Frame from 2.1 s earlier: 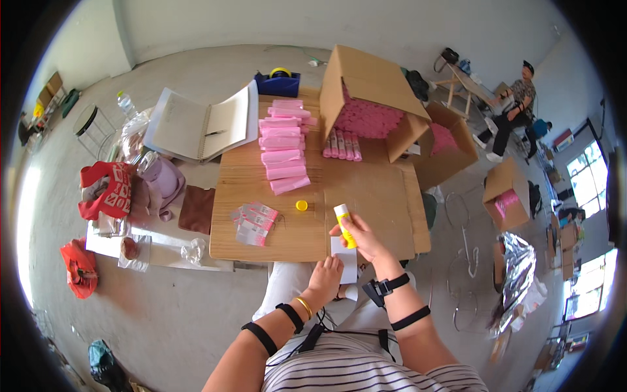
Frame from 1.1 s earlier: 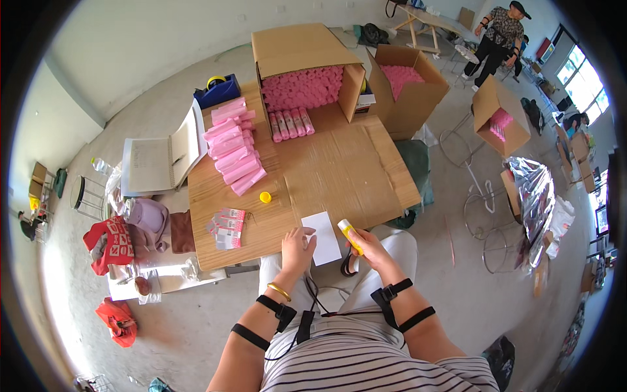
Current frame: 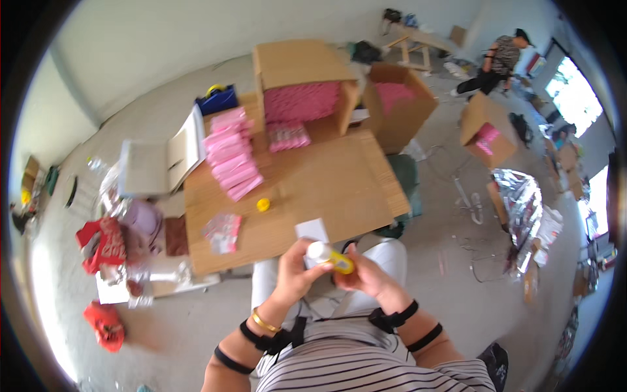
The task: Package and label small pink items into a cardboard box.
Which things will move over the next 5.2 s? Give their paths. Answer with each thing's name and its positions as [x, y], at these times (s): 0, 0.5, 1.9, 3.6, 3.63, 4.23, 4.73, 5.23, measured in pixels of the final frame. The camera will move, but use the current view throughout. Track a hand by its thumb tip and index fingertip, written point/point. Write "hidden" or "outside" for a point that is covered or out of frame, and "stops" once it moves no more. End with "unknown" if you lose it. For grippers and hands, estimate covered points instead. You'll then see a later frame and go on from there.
yellow glue stick: [330, 258] [323, 247] [370, 239] [385, 243] [385, 243] [490, 257] [532, 296] [524, 295]
left hand: [330, 265]/[323, 250] [317, 256]/[310, 241] [311, 278]/[309, 261] [300, 266]/[301, 250] stops
right hand: [354, 246]/[331, 268] [347, 248]/[326, 246] [380, 235]/[372, 242] [392, 240]/[383, 246] [393, 240]/[384, 246] [503, 259]/[496, 254] [541, 301]/[542, 289] [535, 299]/[536, 288]

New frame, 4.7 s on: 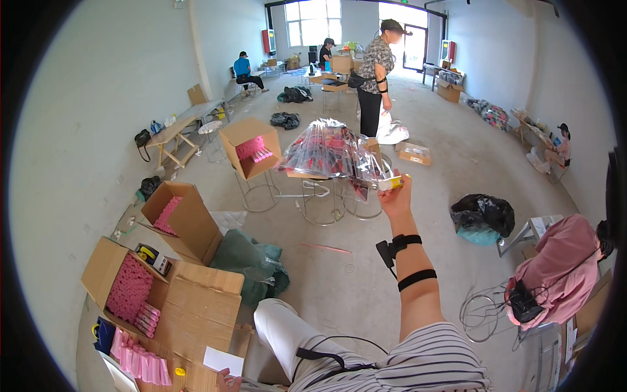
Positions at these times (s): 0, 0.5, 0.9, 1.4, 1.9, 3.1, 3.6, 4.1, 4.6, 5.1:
yellow glue stick: [392, 183] [387, 193] [384, 194] [378, 201] [368, 210] [354, 227] [354, 232] [356, 237] [345, 231] [282, 153]
right hand: [403, 173]/[393, 168] [398, 180]/[389, 174] [394, 183]/[385, 178] [388, 189]/[378, 185] [377, 197]/[368, 194] [362, 213]/[350, 212] [362, 218]/[351, 218] [364, 223]/[353, 222] [353, 216]/[340, 216] [281, 138]/[268, 134]

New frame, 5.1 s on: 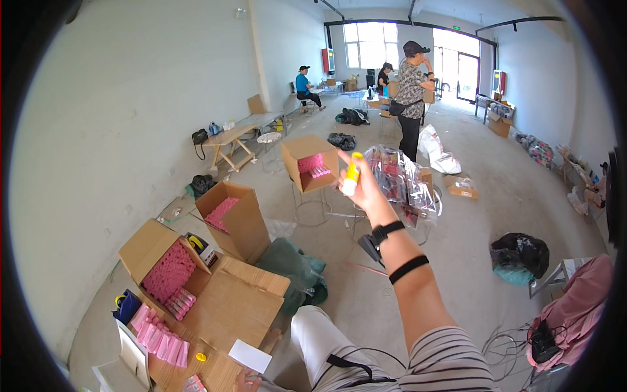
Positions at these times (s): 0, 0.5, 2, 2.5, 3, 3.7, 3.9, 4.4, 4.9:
yellow glue stick: [353, 171] [322, 153] [399, 221] [372, 244] [319, 278] [249, 321] [248, 330] [245, 351] [243, 355]
left hand: [256, 381]/[250, 372] [258, 384]/[251, 375] [255, 382]/[244, 373] [259, 383]/[243, 373] [266, 388]/[248, 379] [279, 376]/[256, 362] [283, 372]/[260, 356] [280, 367]/[267, 357] [283, 366]/[271, 357]
right hand: [354, 158]/[341, 153] [321, 135]/[311, 134] [405, 208]/[389, 201] [382, 231]/[366, 239] [325, 266]/[321, 277] [248, 316]/[250, 321] [245, 329]/[247, 332] [246, 357]/[243, 351] [247, 357]/[239, 352]

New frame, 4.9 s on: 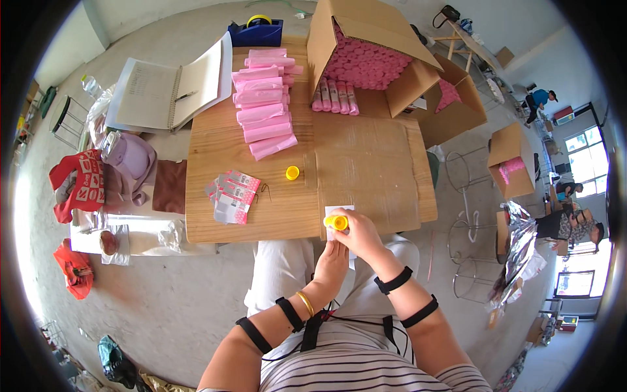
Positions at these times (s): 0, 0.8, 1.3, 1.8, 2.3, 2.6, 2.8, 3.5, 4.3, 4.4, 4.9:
yellow glue stick: [336, 222] [363, 217] [367, 219] [362, 218] [338, 215] [343, 205] [357, 206] [366, 203] [355, 208] [338, 211] [346, 212]
right hand: [336, 228]/[336, 215] [353, 222]/[357, 214] [358, 224]/[361, 217] [358, 224]/[361, 216] [333, 222]/[337, 212] [337, 212]/[340, 204] [347, 213]/[350, 205] [361, 210]/[364, 202] [345, 213]/[348, 205] [336, 217]/[339, 208] [342, 218]/[345, 208]

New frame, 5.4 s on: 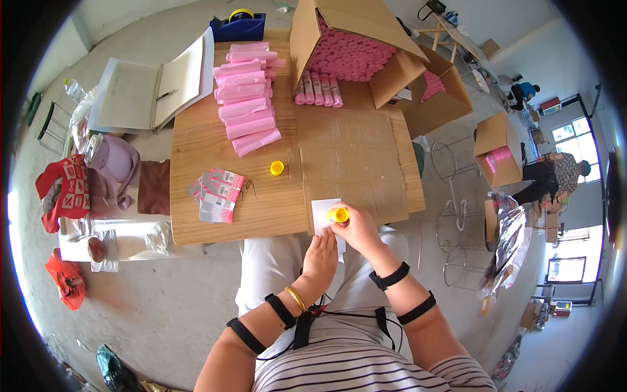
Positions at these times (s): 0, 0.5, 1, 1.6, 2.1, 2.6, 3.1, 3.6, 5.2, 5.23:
yellow glue stick: [338, 215] [345, 218] [342, 210] [324, 200] [356, 194] [318, 210] [338, 209] [345, 214] [353, 199] [353, 201]
left hand: [330, 254]/[330, 235] [328, 256]/[330, 236] [330, 255]/[329, 233] [331, 253]/[328, 233] [330, 254]/[328, 233] [328, 255]/[325, 239] [322, 256]/[321, 227] [319, 257]/[316, 229] [330, 252]/[330, 232] [330, 253]/[330, 232]
right hand: [331, 223]/[333, 212] [338, 224]/[340, 212] [334, 217]/[337, 207] [321, 206]/[323, 198] [347, 199]/[350, 192] [317, 214]/[318, 204] [332, 214]/[337, 204] [336, 220]/[340, 210] [346, 206]/[349, 197] [346, 207]/[349, 199]

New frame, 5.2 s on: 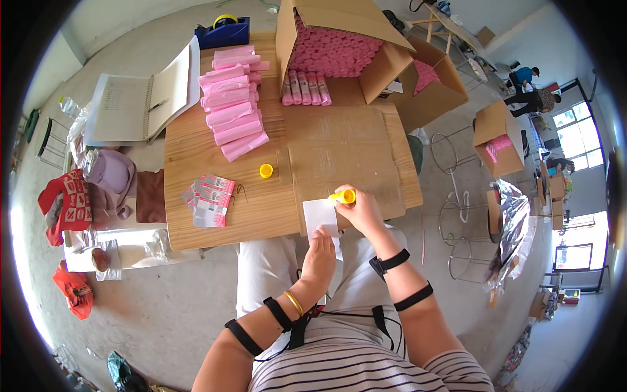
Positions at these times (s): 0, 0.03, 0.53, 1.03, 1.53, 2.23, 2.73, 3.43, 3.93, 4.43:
yellow glue stick: [344, 197] [344, 199] [341, 201] [337, 192] [347, 218] [312, 211] [381, 214] [364, 209] [358, 185] [358, 184]
left hand: [325, 252]/[324, 232] [325, 252]/[324, 232] [326, 252]/[324, 233] [327, 253]/[326, 233] [326, 252]/[324, 233] [325, 254]/[324, 238] [311, 252]/[315, 222] [325, 237]/[322, 220] [330, 231]/[329, 218] [335, 225]/[332, 212]
right hand: [337, 204]/[340, 196] [337, 206]/[340, 197] [333, 207]/[335, 199] [330, 199]/[333, 190] [341, 224]/[342, 214] [309, 217]/[310, 206] [376, 215]/[373, 202] [379, 208]/[359, 204] [359, 196]/[346, 185] [363, 194]/[346, 186]

